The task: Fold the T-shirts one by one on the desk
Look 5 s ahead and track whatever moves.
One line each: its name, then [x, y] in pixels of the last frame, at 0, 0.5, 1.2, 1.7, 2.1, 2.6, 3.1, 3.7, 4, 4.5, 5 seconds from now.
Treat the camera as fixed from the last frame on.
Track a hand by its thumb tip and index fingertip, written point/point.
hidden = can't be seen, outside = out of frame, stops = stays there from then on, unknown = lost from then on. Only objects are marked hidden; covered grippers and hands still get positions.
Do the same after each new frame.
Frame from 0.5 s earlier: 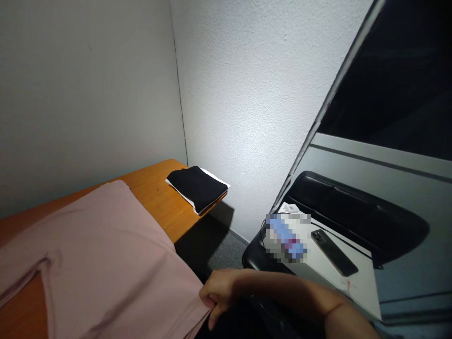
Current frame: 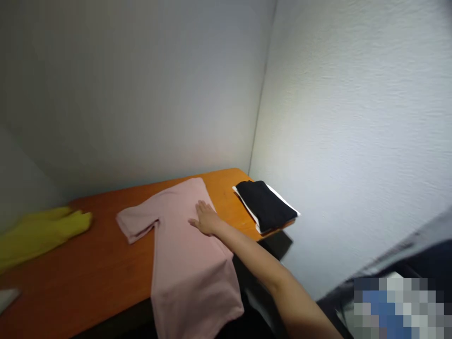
pink T-shirt: [187, 250] [187, 250] [187, 236] [188, 233] [188, 233] [189, 242] [184, 229] [184, 229] [179, 233] [183, 231] [186, 228]
right hand: [188, 220]/[196, 205] [185, 200]/[187, 195] [183, 190]/[184, 183] [190, 202]/[192, 194] [232, 250]/[239, 258] [227, 301]/[221, 294] [218, 235]/[220, 238] [179, 213]/[185, 199] [160, 214]/[169, 198] [161, 214]/[164, 204] [178, 200]/[179, 192]

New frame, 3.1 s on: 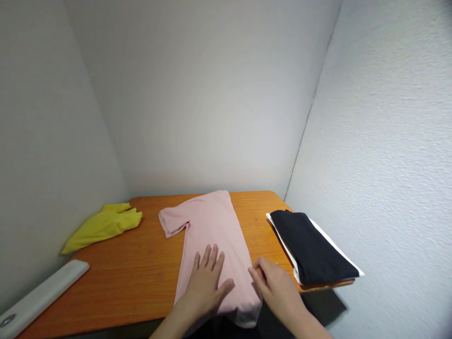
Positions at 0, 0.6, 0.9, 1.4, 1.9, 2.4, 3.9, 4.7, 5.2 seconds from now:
pink T-shirt: [213, 247] [213, 247] [206, 249] [211, 248] [214, 246] [214, 246] [214, 246] [209, 251] [229, 249]
left hand: [232, 281]/[226, 253] [198, 247]/[194, 240] [169, 220]/[161, 228] [202, 198]/[200, 200] [208, 223]/[206, 214] [199, 226]/[198, 214] [193, 228]/[190, 232] [194, 218]/[186, 224] unknown
right hand: [249, 269]/[251, 272] [211, 229]/[218, 215] [193, 226]/[203, 211] [194, 226]/[198, 216] [211, 215]/[212, 207] [223, 222]/[222, 214] [235, 225]/[238, 226] [227, 248]/[235, 236] [266, 245]/[270, 246]

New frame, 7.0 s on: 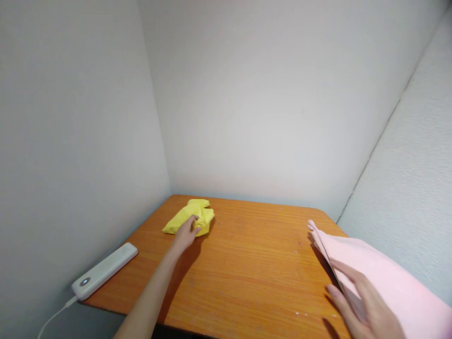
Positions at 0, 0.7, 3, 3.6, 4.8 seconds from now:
pink T-shirt: [385, 281] [413, 319] stops
yellow T-shirt: [191, 217] [253, 280] [245, 264] [237, 272] [237, 272]
left hand: [197, 233]/[199, 225] [247, 263]/[247, 250] unknown
right hand: [321, 291]/[317, 268] [280, 276]/[283, 261] [338, 177]/[330, 183] [255, 228]/[259, 220] [257, 263]/[262, 245]

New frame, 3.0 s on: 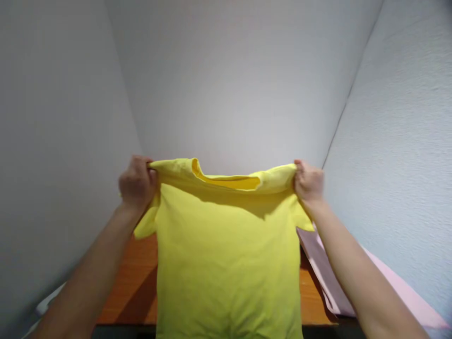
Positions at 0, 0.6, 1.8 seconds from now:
yellow T-shirt: [227, 250] [223, 262] [223, 262]
right hand: [300, 167]/[295, 172] [238, 220]/[242, 212] [240, 250]/[245, 234]

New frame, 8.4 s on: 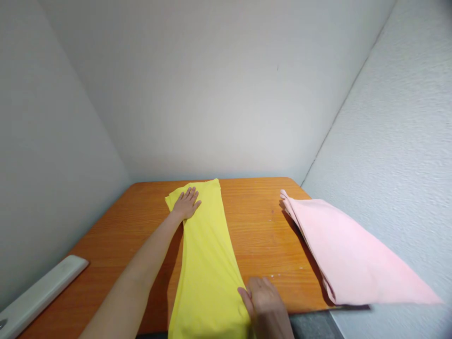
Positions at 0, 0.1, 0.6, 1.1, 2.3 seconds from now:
yellow T-shirt: [205, 259] [206, 261] [209, 271] [209, 264] hidden
left hand: [200, 202]/[199, 192] [202, 203]/[201, 192] [229, 222]/[225, 209] [204, 205]/[202, 195] unknown
right hand: [241, 287]/[245, 297] [246, 291]/[253, 304] outside [253, 307]/[262, 326] [183, 212]/[191, 200]

